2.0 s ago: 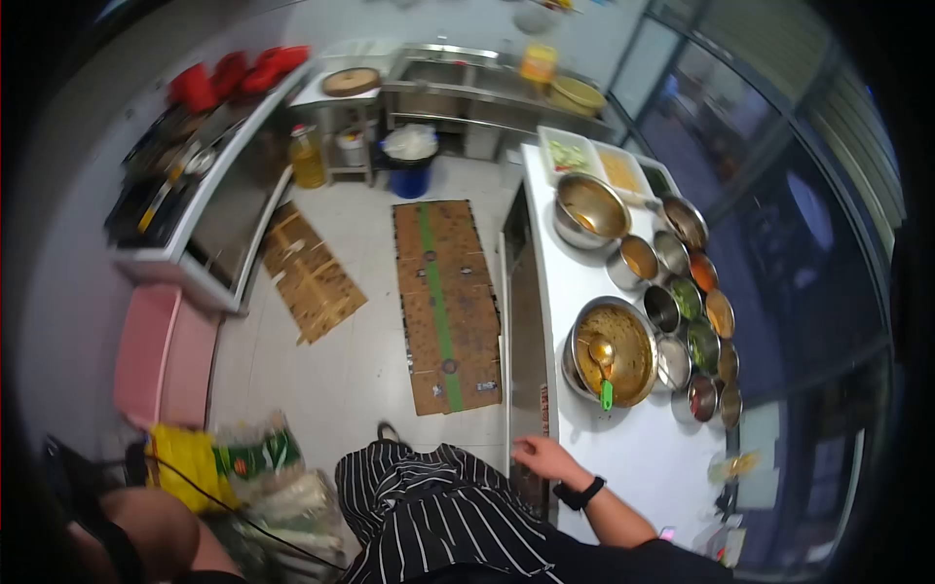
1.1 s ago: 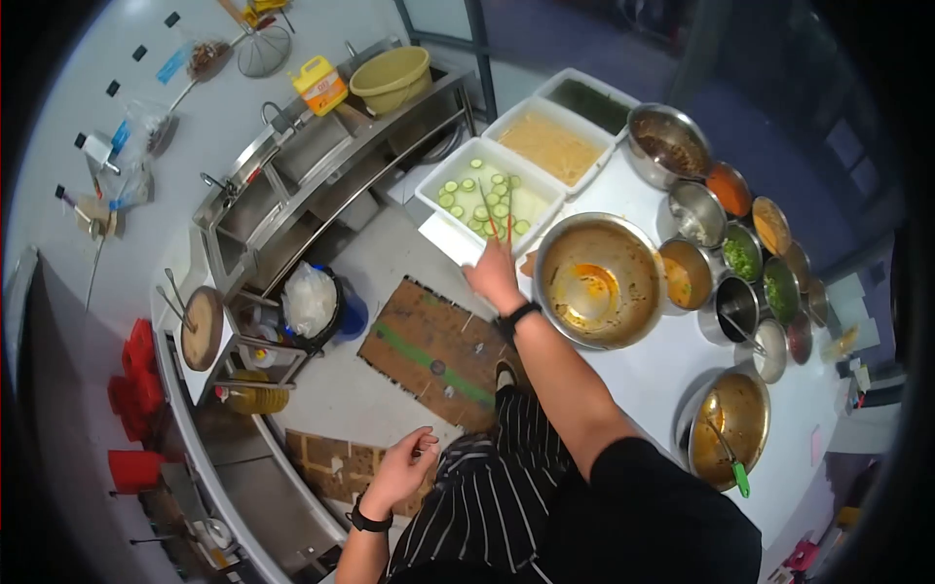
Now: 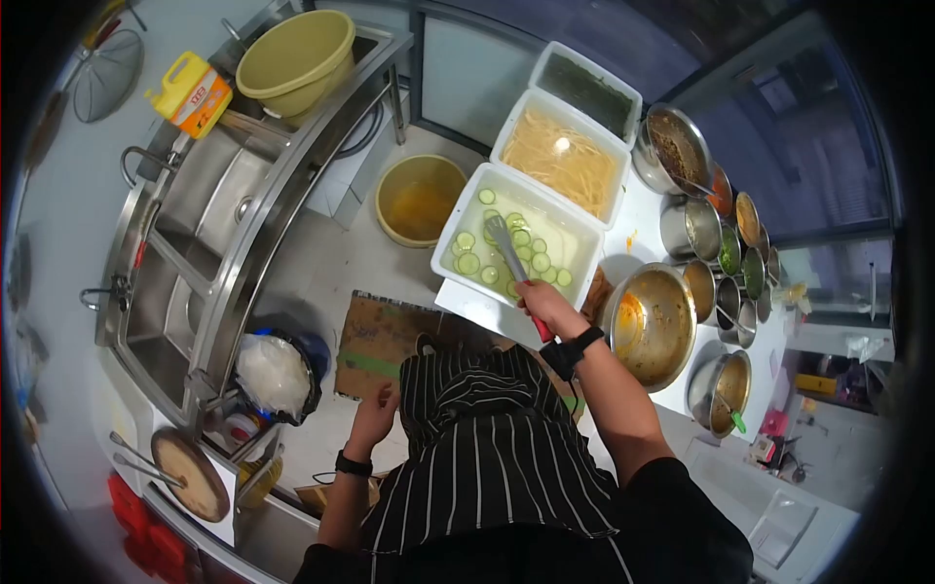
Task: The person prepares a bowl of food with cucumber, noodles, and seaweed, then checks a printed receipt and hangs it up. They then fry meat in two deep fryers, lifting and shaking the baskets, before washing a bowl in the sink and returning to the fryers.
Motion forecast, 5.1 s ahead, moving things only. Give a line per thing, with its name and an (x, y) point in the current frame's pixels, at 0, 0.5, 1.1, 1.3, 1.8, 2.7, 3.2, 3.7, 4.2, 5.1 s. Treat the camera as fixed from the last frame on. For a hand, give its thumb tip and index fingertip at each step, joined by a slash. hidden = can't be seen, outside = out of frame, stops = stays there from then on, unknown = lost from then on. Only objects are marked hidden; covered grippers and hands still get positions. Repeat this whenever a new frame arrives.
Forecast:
metal tongs with red handle: (516, 272) (620, 345) (507, 269) (497, 251) (655, 349) (571, 183) (640, 176) (734, 354) (675, 301) (601, 172)
cucumber slice: hidden (605, 271) (638, 327) (638, 327) (638, 327) (638, 327) (638, 327) (638, 327) hidden hidden
bunch of pale noodles: hidden hidden hidden hidden hidden hidden (605, 132) (711, 287) (620, 322) (620, 322)
left hand: (397, 395)/(388, 385) (388, 362)/(380, 353) (390, 375)/(381, 364) (375, 382)/(366, 374) (390, 358)/(384, 349) (389, 421)/(387, 419) (373, 392)/(372, 388) (373, 375)/(373, 382) (371, 361)/(372, 361) (396, 446)/(389, 443)
right hand: (516, 283)/(518, 300) (619, 357)/(614, 367) (508, 286)/(515, 293) (495, 266)/(496, 278) (645, 377)/(644, 382) (585, 206)/(585, 210) (645, 221)/(649, 216) (708, 397)/(717, 384) (668, 350)/(677, 345) (614, 207)/(614, 205)

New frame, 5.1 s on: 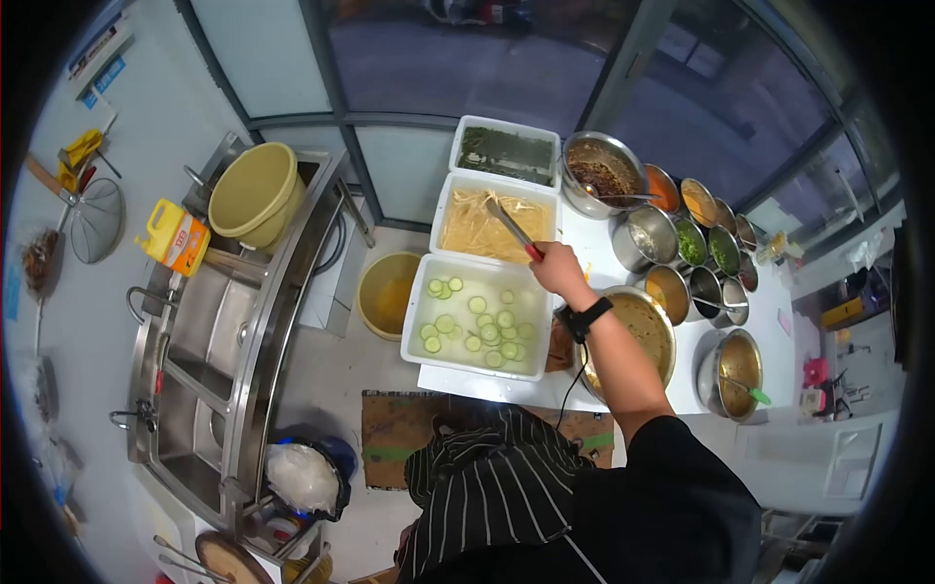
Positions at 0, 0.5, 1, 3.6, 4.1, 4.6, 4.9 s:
metal tongs with red handle: (516, 231) (597, 243) (807, 335) hidden hidden hidden hidden
bunch of pale noodles: (486, 203) (567, 193) (784, 260) hidden hidden hidden hidden
left hand: (424, 520)/(418, 518) (374, 439)/(376, 444) (655, 444)/(655, 434) unknown
right hand: (535, 258)/(536, 256) (614, 295)/(617, 280) (799, 383)/(806, 364) unknown

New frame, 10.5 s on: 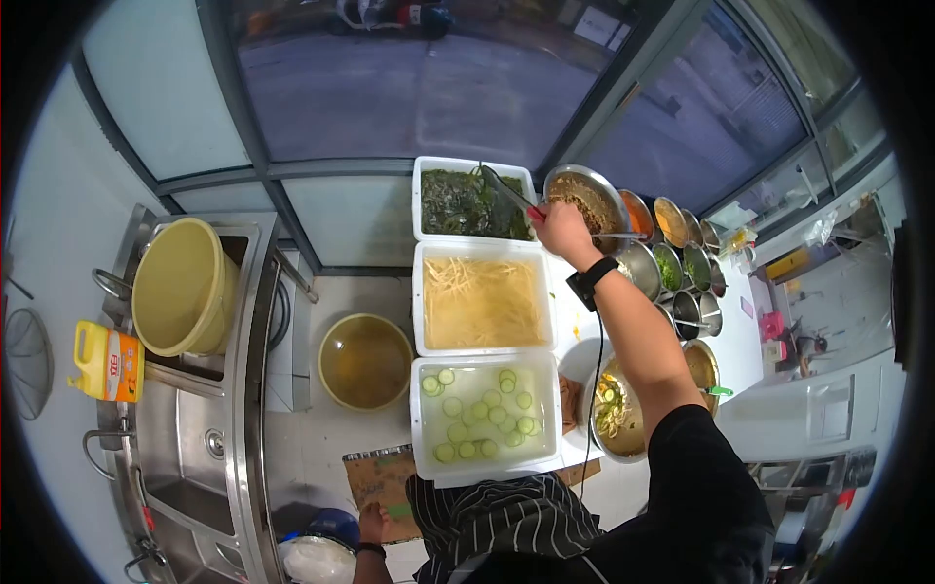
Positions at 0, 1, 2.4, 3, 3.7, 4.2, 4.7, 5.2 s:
metal tongs with red handle: (513, 196) (559, 204) (471, 220) (469, 206) (621, 200) (726, 393) (730, 410) (621, 450)
clump of green seaweed: hidden hidden hidden (449, 192) (566, 148) (705, 339) (668, 390) (668, 390)
left hand: (378, 506)/(383, 507) (399, 514)/(396, 510) (383, 526)/(388, 527) (385, 518)/(391, 519) (390, 506)/(394, 512) (440, 502)/(439, 502) (518, 520)/(508, 517) (492, 514)/(488, 510)
right hand: (535, 218)/(542, 221) (591, 236)/(592, 231) (488, 239)/(505, 236) (490, 219)/(499, 222) (652, 247)/(653, 239) (731, 428)/(733, 422) (738, 440)/(740, 434) (659, 478)/(656, 467)

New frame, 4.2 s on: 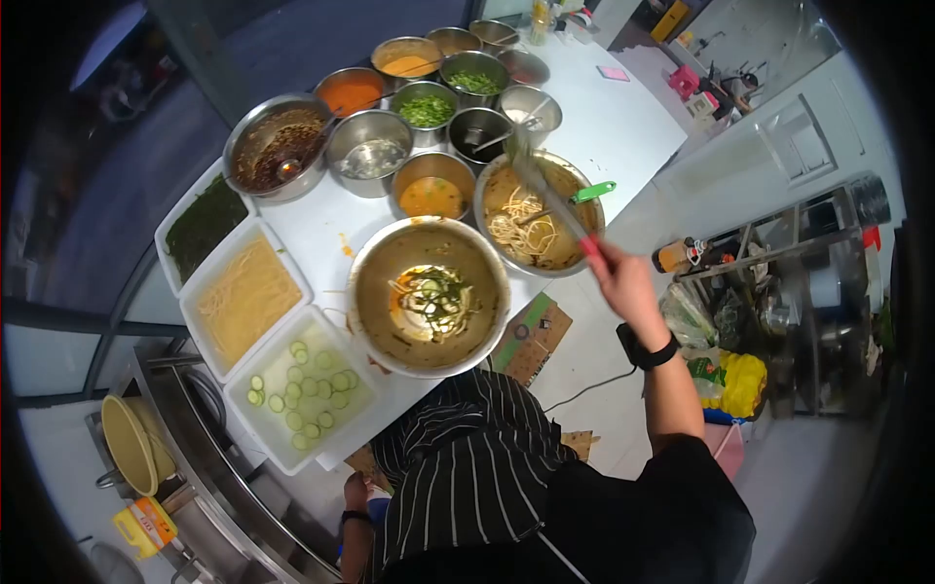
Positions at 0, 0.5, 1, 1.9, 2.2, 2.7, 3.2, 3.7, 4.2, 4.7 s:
metal tongs with red handle: (558, 207) (604, 219) (388, 387) (328, 399) (335, 389) stops
clump of green seaweed: (517, 147) (526, 228) (526, 228) (526, 228) (526, 228) (526, 228) (526, 228) (526, 228) hidden hidden
left hand: (364, 473)/(368, 472) (423, 465)/(419, 463) (406, 465)/(405, 461) (378, 466)/(382, 462) (383, 472)/(388, 473) (446, 417)/(445, 413) (502, 378)/(496, 374) (577, 300)/(571, 299) (655, 230)/(646, 230) (672, 213)/(666, 222)
right hand: (592, 258)/(598, 244) (639, 258)/(642, 245) (452, 409)/(452, 389) (372, 432)/(352, 395) (421, 441)/(397, 398) (818, 374)/(823, 368) (821, 292)/(815, 271) (700, 263)/(697, 260) (719, 218)/(716, 216) (682, 133)/(676, 133)

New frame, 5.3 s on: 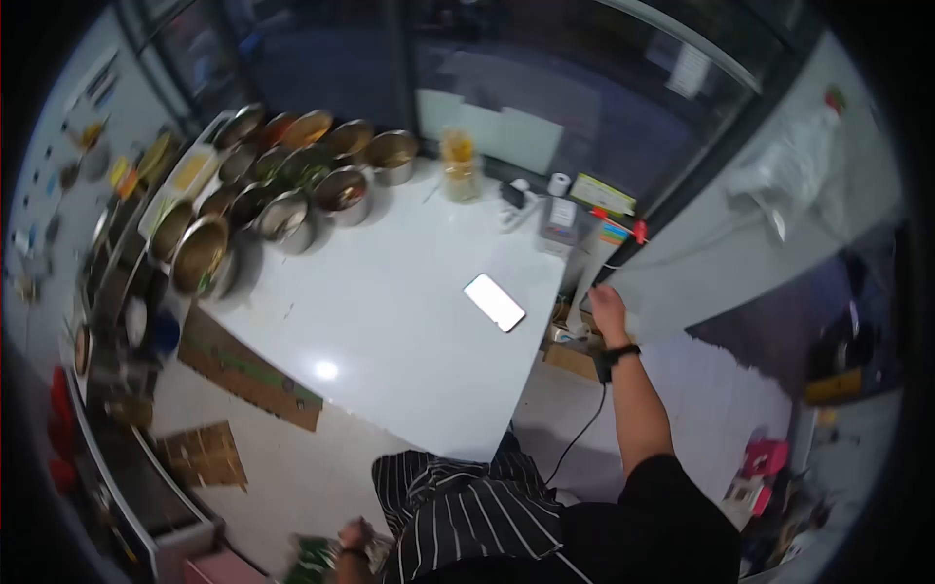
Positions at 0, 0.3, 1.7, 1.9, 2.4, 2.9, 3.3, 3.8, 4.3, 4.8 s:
printed paper receipt: (562, 213) (565, 211) (559, 316) (572, 280) (626, 200) (631, 53) (637, 44) (637, 42) (637, 42) hidden
left hand: (367, 519)/(362, 516) (422, 524)/(420, 523) (551, 373)/(541, 346) (572, 329)/(563, 313) (639, 237)/(623, 228) (587, 339)/(571, 335) (546, 356)/(527, 353) (535, 350)/(520, 348) (513, 409)/(496, 400) (411, 574)/(403, 565)
right hand: (591, 293)/(596, 294) (572, 218)/(576, 222) (584, 349)/(587, 259) (610, 284)/(601, 214) (639, 166)/(627, 149) (649, 47)/(646, 46) (655, 33)/(653, 33) (655, 32)/(655, 34) (561, 190)/(562, 163) (424, 530)/(398, 515)

